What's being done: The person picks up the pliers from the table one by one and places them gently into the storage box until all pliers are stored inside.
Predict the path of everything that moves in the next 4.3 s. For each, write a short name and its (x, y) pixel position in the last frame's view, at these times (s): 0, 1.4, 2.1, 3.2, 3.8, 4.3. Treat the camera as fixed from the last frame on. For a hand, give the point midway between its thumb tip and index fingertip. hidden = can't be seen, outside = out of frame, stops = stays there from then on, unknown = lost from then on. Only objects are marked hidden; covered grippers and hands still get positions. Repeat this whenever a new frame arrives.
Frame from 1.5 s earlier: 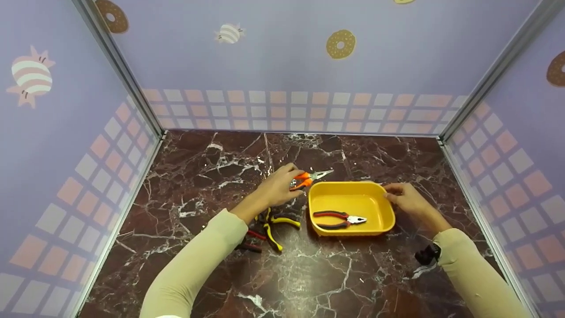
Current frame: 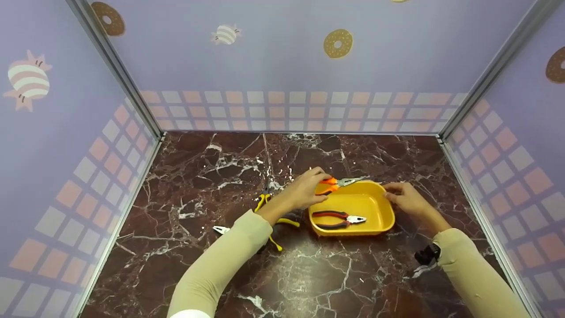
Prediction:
orange-handled long-nose pliers: (334, 185) (340, 193) (339, 199) (338, 204) stops
left hand: (327, 184) (333, 193) (333, 198) stops

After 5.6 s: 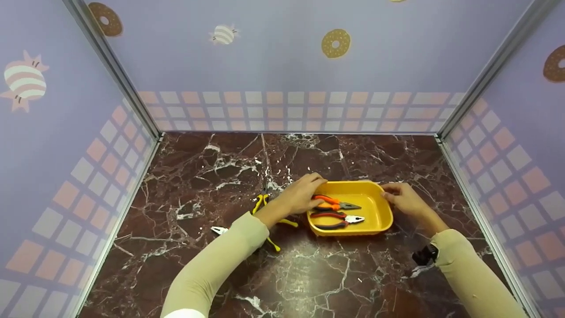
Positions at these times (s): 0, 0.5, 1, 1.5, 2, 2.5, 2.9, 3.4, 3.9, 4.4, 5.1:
left hand: (323, 188) (312, 182) (297, 182) (286, 182) (274, 185) (267, 189) (264, 193) (263, 197) (260, 199) (259, 199) (259, 192)

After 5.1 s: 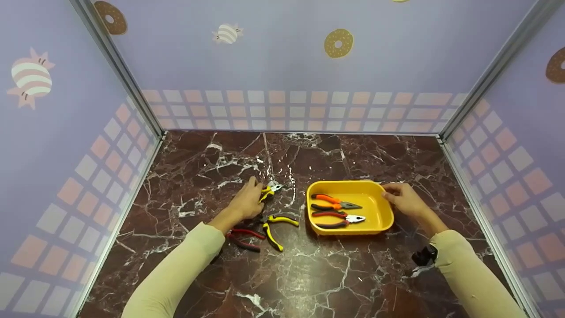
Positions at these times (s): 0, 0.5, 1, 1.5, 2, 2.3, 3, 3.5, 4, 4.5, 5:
yellow-handled long-nose pliers: (268, 191) (269, 188) (276, 185) (284, 185) (292, 185) (296, 185) (313, 186) (323, 188) (329, 191) (335, 191) (341, 197)
left hand: (261, 191) (262, 188) (268, 185) (276, 186) (284, 186) (289, 185) (306, 185) (316, 189) (323, 191) (328, 191) (333, 196)

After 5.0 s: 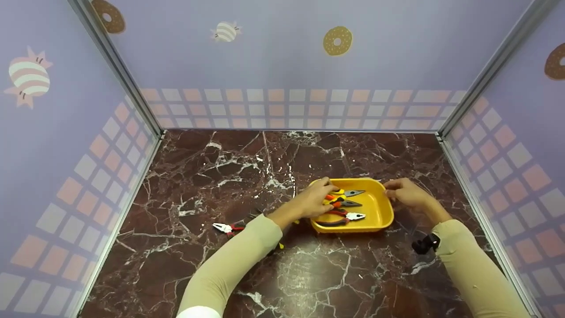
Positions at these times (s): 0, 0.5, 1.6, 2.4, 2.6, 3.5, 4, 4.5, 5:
yellow-handled long-nose pliers: (341, 194) (343, 199) (344, 206) stops
left hand: (334, 194) (335, 198) (336, 203) (335, 200) (332, 196) (309, 191) (304, 192) (302, 195) (298, 196)

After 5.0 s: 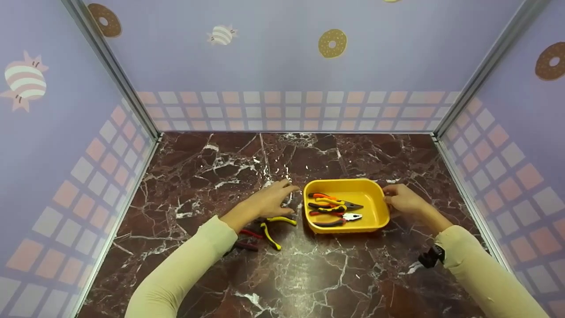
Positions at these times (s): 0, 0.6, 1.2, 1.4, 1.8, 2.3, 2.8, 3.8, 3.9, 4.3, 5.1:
left hand: (294, 197) (292, 199) (289, 202) (289, 203) (289, 205) (289, 212) (287, 219) (282, 225) stops

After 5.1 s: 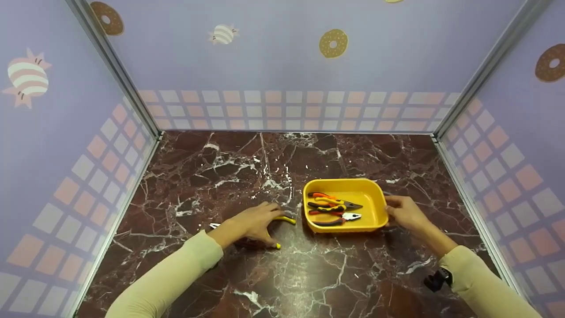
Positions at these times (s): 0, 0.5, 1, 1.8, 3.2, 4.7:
yellow and black cutting pliers: (273, 222) (271, 223) (272, 223) (272, 219) (296, 191) (336, 184)
left hand: (280, 227) (279, 228) (280, 225) (281, 217) (308, 190) (347, 186)
right hand: (378, 199) (378, 199) (379, 199) (378, 195) (376, 187) (376, 187)

